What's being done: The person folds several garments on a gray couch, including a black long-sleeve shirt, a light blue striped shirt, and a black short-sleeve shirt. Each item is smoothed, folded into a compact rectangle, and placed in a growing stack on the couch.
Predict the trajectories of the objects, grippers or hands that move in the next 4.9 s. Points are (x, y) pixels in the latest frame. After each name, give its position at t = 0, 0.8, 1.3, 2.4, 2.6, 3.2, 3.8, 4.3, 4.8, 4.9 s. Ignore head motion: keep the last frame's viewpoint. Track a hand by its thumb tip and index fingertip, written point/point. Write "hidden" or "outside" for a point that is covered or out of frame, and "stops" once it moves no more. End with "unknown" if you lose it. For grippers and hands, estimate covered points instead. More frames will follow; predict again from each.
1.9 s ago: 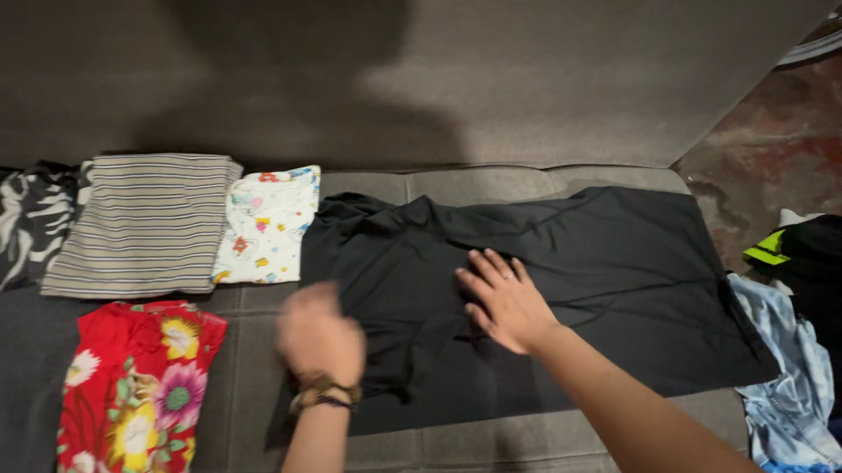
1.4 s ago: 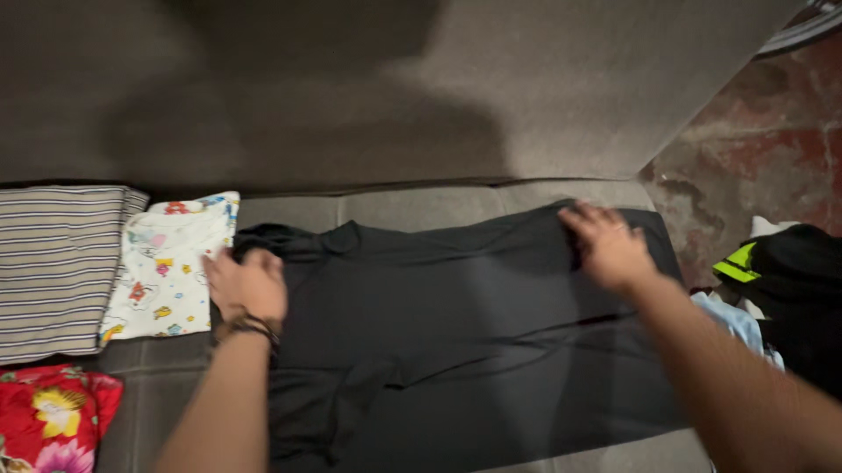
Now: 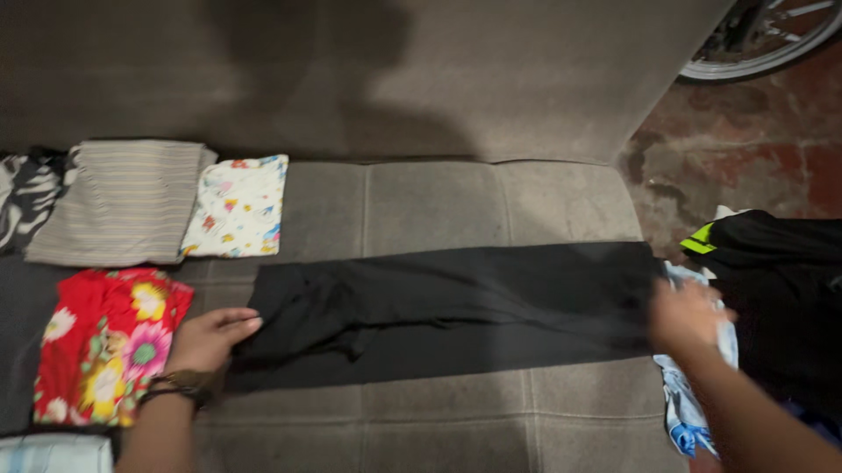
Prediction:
black long-sleeve shirt: (447, 313) (440, 316) (448, 315) (431, 312) (441, 315) (441, 315) (479, 326) (423, 323) (349, 328) (343, 322)
left hand: (254, 324)/(251, 315) (217, 344)/(218, 326) (264, 308)/(261, 320) (229, 287)/(232, 279) (280, 298)/(263, 273) (404, 336)/(380, 274) (489, 351)/(469, 295) (566, 269)/(541, 264) (269, 328)/(257, 306) (249, 326)/(246, 299)
right hand: (649, 298)/(649, 283) (334, 373)/(344, 353) (348, 307)/(366, 270) (326, 374)/(317, 307) (323, 330)/(329, 280) (573, 299)/(596, 272) (631, 292)/(675, 275) (545, 252)/(530, 274) (386, 296)/(397, 257) (374, 307)/(383, 267)

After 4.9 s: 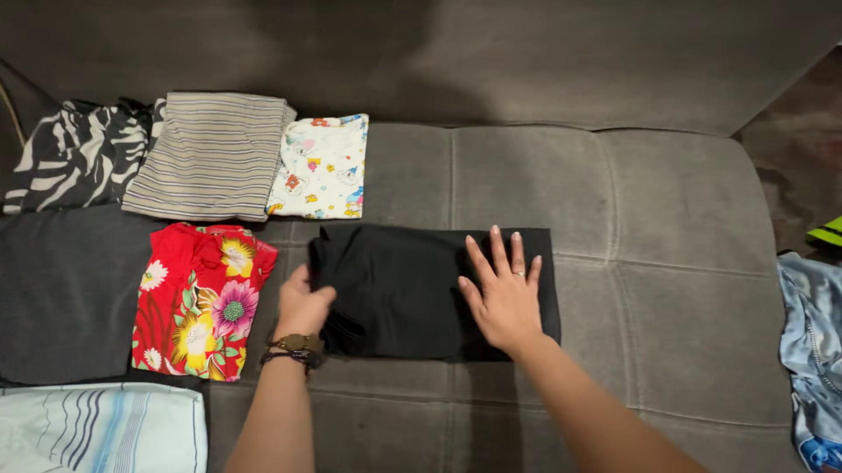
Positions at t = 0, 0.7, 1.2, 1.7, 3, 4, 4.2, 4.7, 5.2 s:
black long-sleeve shirt: (432, 292) (442, 295) (418, 316) outside (13, 467) (18, 443) stops
left hand: (335, 289)/(331, 261) (381, 259)/(355, 224) (391, 251)/(417, 189) outside outside (140, 385)/(81, 385) (212, 288)/(142, 268) (733, 236)/(733, 156) outside
right hand: (466, 278)/(477, 236) (501, 280)/(532, 245) (458, 279)/(457, 254) (181, 309)/(136, 260) (201, 396)/(182, 412) (182, 414)/(177, 364) (284, 302)/(285, 257) outside outside

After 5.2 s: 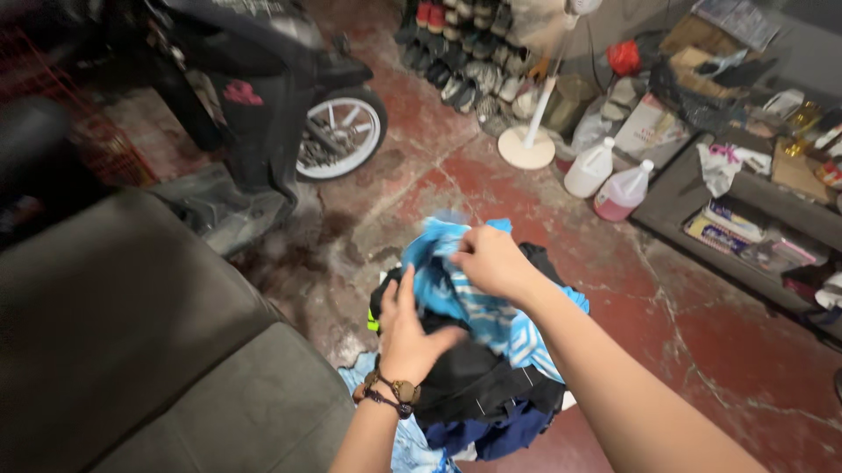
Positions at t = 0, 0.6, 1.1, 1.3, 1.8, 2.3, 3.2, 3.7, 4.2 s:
light blue shirt with white stripes: (480, 296) outside outside outside outside outside outside outside outside
left hand: (450, 336)/(404, 275) outside outside outside outside outside outside outside outside
right hand: (457, 261)/(469, 261) (131, 404)/(118, 328) outside outside outside outside outside outside outside

